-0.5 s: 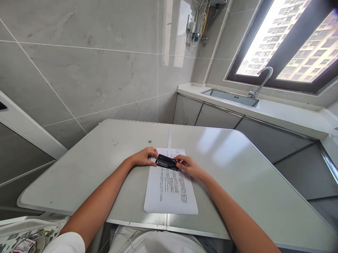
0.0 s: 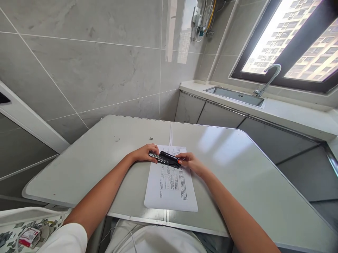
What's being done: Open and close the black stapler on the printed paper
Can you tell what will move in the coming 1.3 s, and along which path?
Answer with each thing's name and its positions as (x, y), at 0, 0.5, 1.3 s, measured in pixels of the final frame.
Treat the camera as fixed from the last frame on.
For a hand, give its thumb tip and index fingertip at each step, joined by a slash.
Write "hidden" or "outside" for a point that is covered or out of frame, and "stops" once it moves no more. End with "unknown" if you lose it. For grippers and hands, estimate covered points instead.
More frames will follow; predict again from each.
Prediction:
left hand: (158, 164)/(158, 158) (157, 163)/(162, 152) (157, 148)/(161, 148)
right hand: (178, 162)/(174, 159) (172, 162)/(168, 156) (173, 164)/(164, 160)

